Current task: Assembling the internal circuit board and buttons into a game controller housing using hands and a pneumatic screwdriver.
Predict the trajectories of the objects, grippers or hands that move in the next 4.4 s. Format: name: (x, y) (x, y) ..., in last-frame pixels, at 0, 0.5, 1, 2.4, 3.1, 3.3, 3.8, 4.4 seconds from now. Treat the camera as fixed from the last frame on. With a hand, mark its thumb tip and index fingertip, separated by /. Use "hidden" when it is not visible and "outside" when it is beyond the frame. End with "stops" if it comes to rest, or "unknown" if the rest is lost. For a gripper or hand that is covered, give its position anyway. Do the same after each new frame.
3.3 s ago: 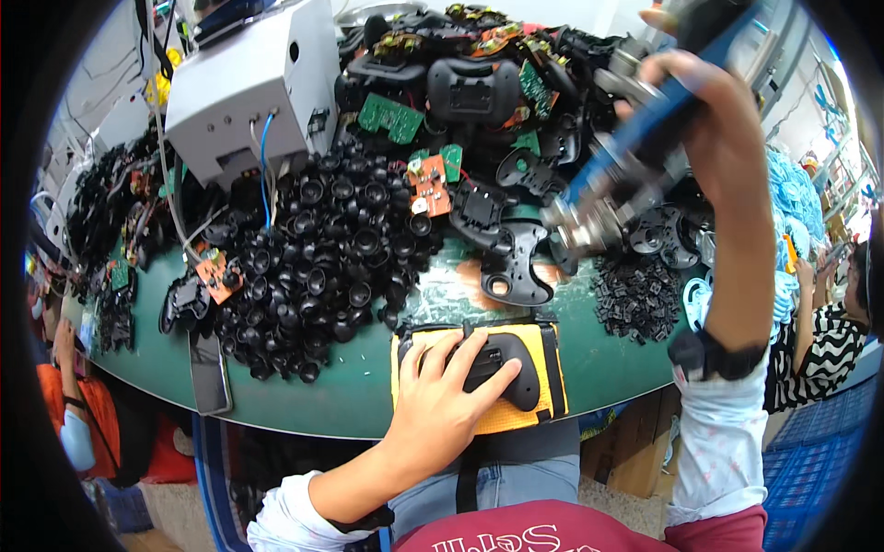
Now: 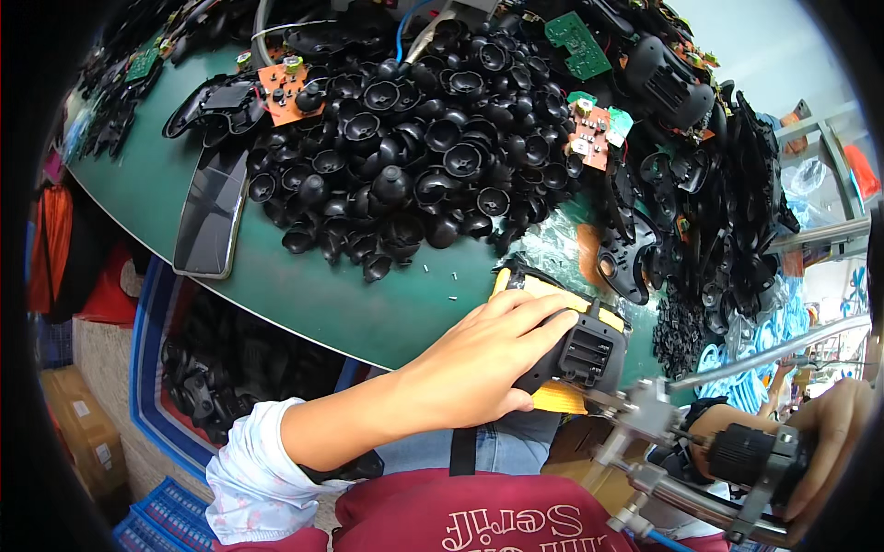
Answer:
pneumatic screwdriver with blue hose: hidden hidden (852, 272) (828, 196) stops
assembled black game controller: (570, 351) (578, 352) (597, 369) hidden hidden hidden hidden hidden
black controller back shell: (617, 193) (617, 193) (617, 193) (617, 193) (616, 178) (661, 164) (660, 301) (592, 376)
orange circuit board: (588, 134) (588, 134) (588, 134) (588, 134) (588, 134) (615, 125) (608, 254) (601, 324)
left hand: (524, 401)/(579, 316) (534, 401)/(590, 320) (570, 375)/(582, 341) (416, 402)/(417, 342) (450, 340)/(460, 337) (464, 328)/(472, 325) (599, 277)/(601, 274) (566, 358)/(584, 304)

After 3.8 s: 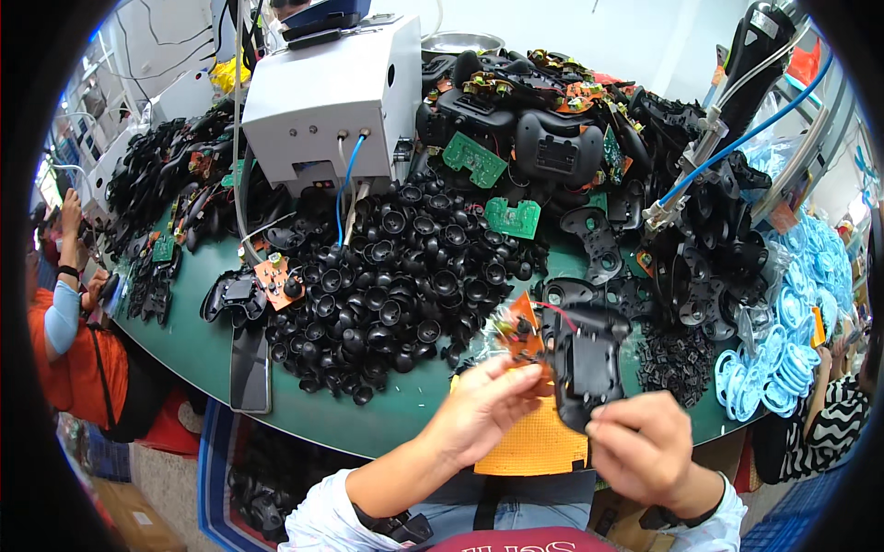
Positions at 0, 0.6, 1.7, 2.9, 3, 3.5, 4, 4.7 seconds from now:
black controller back shell: (587, 362) (547, 439) stops
orange circuit board: (522, 342) (541, 397) (509, 403) (535, 405) (538, 405) (546, 406) (559, 411) (574, 392)
left hand: (524, 361)/(542, 355) (515, 431)/(528, 384) (512, 428)/(501, 399) (545, 427)/(538, 393) (549, 427)/(543, 394) (545, 427)/(541, 398) (544, 434)/(544, 403) (523, 481)/(523, 437)
right hand: (600, 437)/(597, 428) (584, 420)/(578, 386) (639, 362)/(645, 360) (575, 410)/(568, 409) (575, 410)/(568, 409) (564, 431)/(571, 414) (566, 443)/(564, 376) (605, 383)/(604, 357)

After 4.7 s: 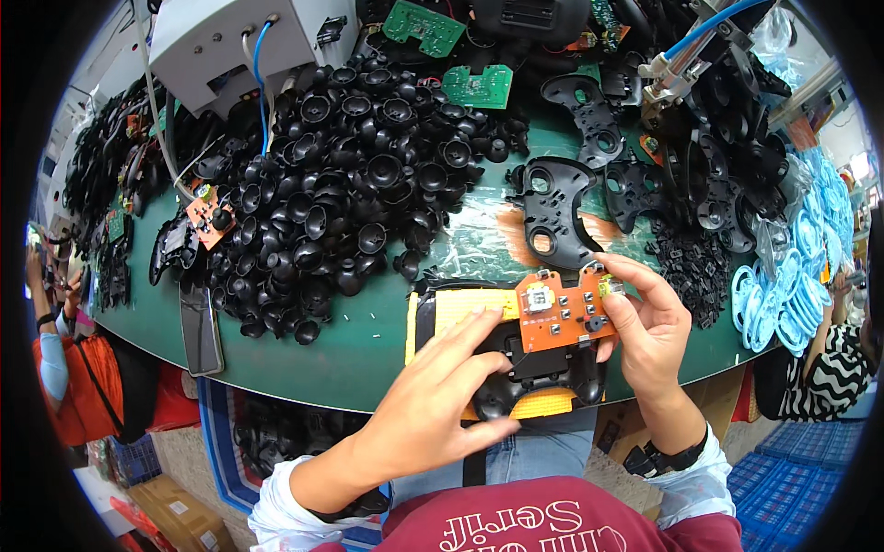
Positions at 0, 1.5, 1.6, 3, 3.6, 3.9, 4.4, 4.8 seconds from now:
black controller back shell: (536, 373) (528, 354) stops
orange circuit board: (566, 309) (528, 348) stops
black thumbstick cap: hidden hidden hidden (403, 264) (591, 303) (603, 317) (568, 324) (568, 326)
black thumbstick cap: hidden hidden hidden hidden (364, 271) (419, 309) hidden hidden
left hand: (508, 425)/(503, 370) (497, 412)/(503, 375) (497, 412)/(503, 375) (387, 313)/(386, 299) (342, 275)/(356, 256) (392, 327)/(400, 304) (437, 294)/(458, 258) (439, 272)/(450, 248)
right hand: (607, 299)/(604, 262) (564, 354)/(568, 329) (563, 353)/(567, 329) (455, 289)/(444, 270) (605, 330)/(607, 320) (603, 342)/(613, 327) (585, 351)/(582, 334) (580, 354)/(580, 332)

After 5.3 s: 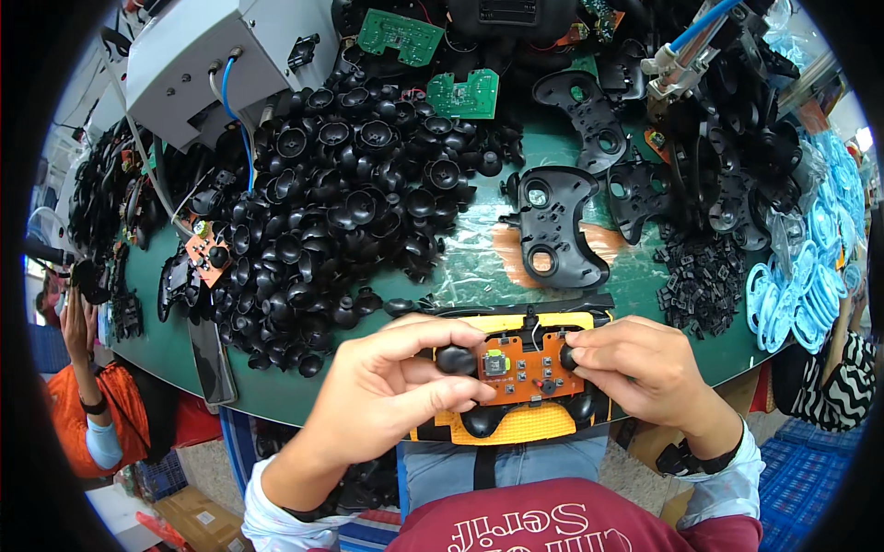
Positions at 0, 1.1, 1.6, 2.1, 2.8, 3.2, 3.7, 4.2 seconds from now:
black controller front shell: (555, 226) (555, 226) (555, 226) (555, 226) (555, 226) (559, 289) (412, 476) (479, 376)
black thumbstick cap: (454, 360) (499, 367) (495, 371) (495, 370) (493, 367) (493, 367) (493, 367) hidden
left hand: (463, 378)/(472, 332) (496, 388)/(501, 355) (494, 393)/(502, 359) (495, 391)/(498, 356) (521, 423)/(506, 324) (456, 374)/(366, 227) (370, 498)/(368, 439) (464, 395)/(446, 322)
right hand: (580, 372)/(581, 357) (578, 377)/(579, 362) (577, 377)/(580, 360) (577, 378)/(580, 361) (588, 322)/(593, 304) (664, 316)/(664, 302) (551, 381)/(548, 369) (544, 402)/(537, 319)

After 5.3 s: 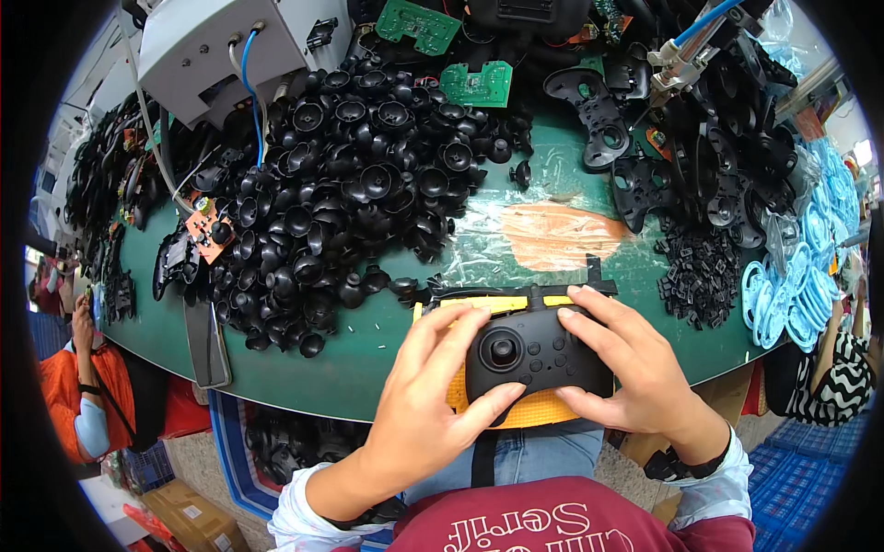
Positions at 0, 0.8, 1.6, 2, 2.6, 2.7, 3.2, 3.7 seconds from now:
pneumatic screwdriver with blue hose: (698, 44) (698, 44) (698, 44) (698, 44) (698, 44) (698, 44) (698, 44) (728, 41)
black controller back shell: (536, 373) (558, 408) (569, 396) (560, 396) (527, 397) (526, 395) (544, 339) (526, 351)
black controller front shell: (539, 352) (561, 387) (567, 379) (562, 381) (530, 377) (529, 376) hidden hidden
left hand: (508, 386)/(485, 312) (538, 415)/(540, 367) (557, 405)/(559, 363) (541, 400)/(545, 366) (497, 422)/(494, 384) (490, 422)/(487, 385) (510, 389)/(523, 375) (526, 390)/(572, 359)
right hand: (567, 389)/(565, 314) (564, 406)/(579, 368) (569, 395)/(584, 371) (555, 398)/(569, 361) (558, 413)/(559, 357) (557, 418)/(565, 369) (587, 391)/(589, 362) unknown

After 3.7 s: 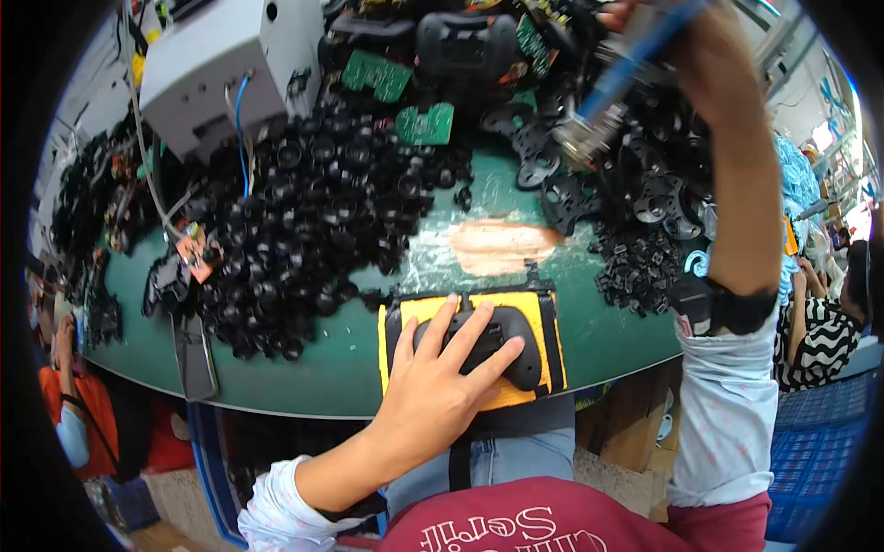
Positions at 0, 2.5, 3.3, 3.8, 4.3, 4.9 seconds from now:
pneumatic screwdriver with blue hose: (649, 55) hidden hidden (531, 430) (722, 84) (614, 35)
left hand: (482, 382)/(518, 347) (480, 393)/(457, 313) (469, 411)/(466, 319) (467, 415)/(464, 322) (451, 397)/(457, 337) (478, 388)/(449, 330)

